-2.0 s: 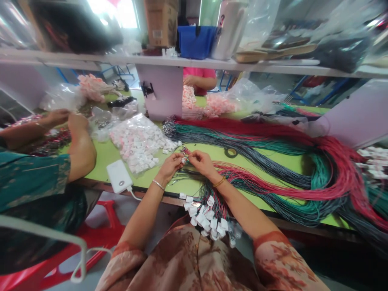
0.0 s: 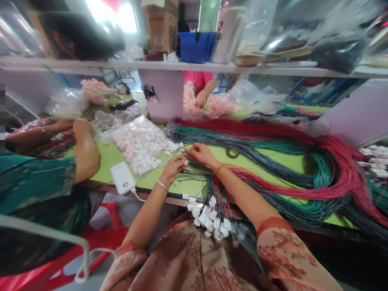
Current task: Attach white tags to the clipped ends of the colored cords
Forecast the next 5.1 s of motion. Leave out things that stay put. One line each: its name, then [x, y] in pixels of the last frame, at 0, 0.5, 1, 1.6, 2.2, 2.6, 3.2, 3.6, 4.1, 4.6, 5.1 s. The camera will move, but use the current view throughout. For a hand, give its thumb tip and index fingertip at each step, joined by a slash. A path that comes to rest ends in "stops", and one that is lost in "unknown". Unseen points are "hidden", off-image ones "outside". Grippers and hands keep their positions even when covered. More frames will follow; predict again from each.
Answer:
small white plastic tag: [186, 162] [185, 163] [185, 163] [185, 162] [209, 193] hidden hidden hidden hidden hidden hidden
small white plastic tag: hidden hidden hidden hidden hidden hidden hidden [183, 158] [184, 162] [185, 167] [184, 166]
left hand: [187, 161]/[185, 160] [186, 160]/[185, 160] [187, 160]/[185, 161] [187, 160]/[184, 162] [212, 193]/[212, 194] [192, 168]/[194, 167] [169, 157]/[171, 154] [184, 157]/[182, 156] [186, 161]/[184, 160] [188, 164]/[183, 164] [186, 164]/[183, 164]
right hand: [191, 152]/[192, 154] [191, 159]/[192, 161] [192, 165]/[192, 166] [191, 165]/[191, 166] [191, 164]/[193, 167] [191, 170]/[190, 171] [189, 167]/[189, 168] [191, 164]/[191, 165] [190, 166]/[191, 167] [188, 166]/[190, 170] [197, 162]/[197, 163]

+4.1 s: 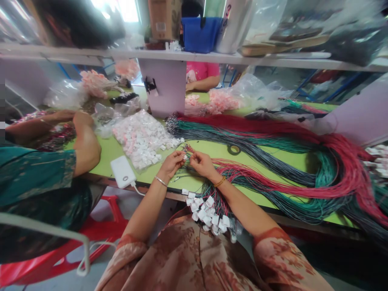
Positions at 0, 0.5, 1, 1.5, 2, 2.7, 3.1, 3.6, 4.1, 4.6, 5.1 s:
right hand: [190, 161]/[191, 163] [189, 161]/[191, 165] [198, 157]/[197, 159] [190, 153]/[191, 155] [194, 160]/[195, 161] [190, 161]/[192, 164] [198, 151]/[199, 154] [191, 145]/[191, 147] [193, 161]/[194, 161] [193, 162]/[194, 162] [191, 161]/[192, 164]

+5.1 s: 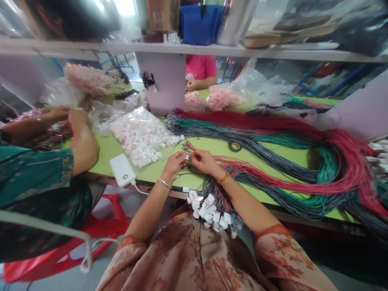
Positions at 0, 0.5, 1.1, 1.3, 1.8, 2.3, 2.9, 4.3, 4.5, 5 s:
small white plastic tag: [187, 158] [197, 168] hidden hidden hidden hidden hidden hidden hidden hidden
small white plastic tag: hidden hidden hidden hidden [174, 148] [181, 154] [184, 157] stops
left hand: [188, 155]/[187, 155] [202, 169]/[203, 169] [170, 147]/[174, 145] [169, 148]/[172, 146] [175, 146]/[173, 147] [181, 151]/[181, 151] [186, 155]/[184, 154] stops
right hand: [191, 159]/[193, 161] [193, 154]/[195, 159] [192, 163]/[191, 164] [192, 163]/[191, 164] [191, 158]/[190, 159] [188, 157]/[189, 160] [187, 158]/[191, 162] [197, 156]/[197, 156] [199, 155]/[199, 155] [201, 152]/[201, 153]

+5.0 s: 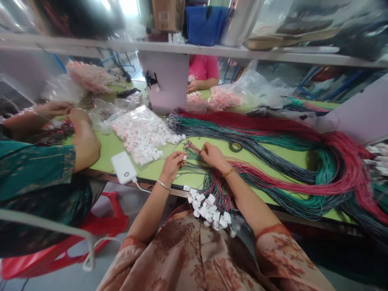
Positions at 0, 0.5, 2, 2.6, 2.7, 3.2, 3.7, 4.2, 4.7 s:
right hand: [202, 151]/[202, 152] [194, 146]/[195, 147] [191, 159]/[191, 161] [205, 145]/[204, 146] [202, 144]/[201, 145] [192, 154]/[193, 156] [194, 158]/[196, 161] [190, 158]/[194, 163] [191, 162]/[195, 164]

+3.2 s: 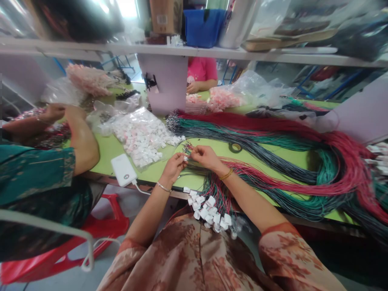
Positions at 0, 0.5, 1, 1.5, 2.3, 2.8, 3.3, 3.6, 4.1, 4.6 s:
black tape roll: [235, 147] [235, 147] [235, 147] [235, 147] [232, 143] [200, 165] [204, 166] [207, 166] [202, 152] [204, 175]
left hand: [186, 156]/[185, 157] [187, 157]/[185, 157] [189, 158]/[187, 158] [191, 158]/[188, 159] [195, 165]/[193, 168] [196, 161]/[196, 165] [199, 162]/[197, 166] [200, 164]/[199, 166] [198, 165]/[199, 166] [197, 170]/[196, 173]
right hand: [192, 156]/[193, 157] [194, 160]/[196, 163] [190, 160]/[194, 164] [191, 163]/[194, 165] [229, 146]/[230, 148] [200, 171]/[204, 173] [198, 169]/[201, 167] [208, 159]/[210, 161] [197, 156]/[201, 149] [205, 170]/[205, 179]

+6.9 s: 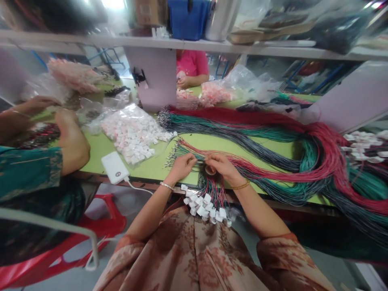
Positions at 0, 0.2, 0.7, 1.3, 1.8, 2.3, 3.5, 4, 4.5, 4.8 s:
black tape roll: [210, 170] [210, 167] [204, 171] [208, 173] [212, 170] [214, 167] [207, 167] [207, 166] [252, 140] hidden
left hand: [196, 161]/[195, 165] [194, 159]/[195, 163] [196, 163]/[193, 164] [198, 162]/[193, 163] [197, 164]/[197, 161] [206, 163]/[201, 157] [200, 163]/[198, 169] [201, 161]/[200, 167] [198, 162]/[198, 167] [217, 178]/[209, 174]
right hand: [204, 163]/[206, 164] [206, 163]/[206, 159] [202, 174]/[202, 169] [208, 170]/[209, 167] [212, 162]/[209, 161] [215, 157]/[212, 158] [203, 164]/[205, 167] [207, 160]/[209, 160] [247, 123]/[238, 129] [220, 135]/[223, 131]

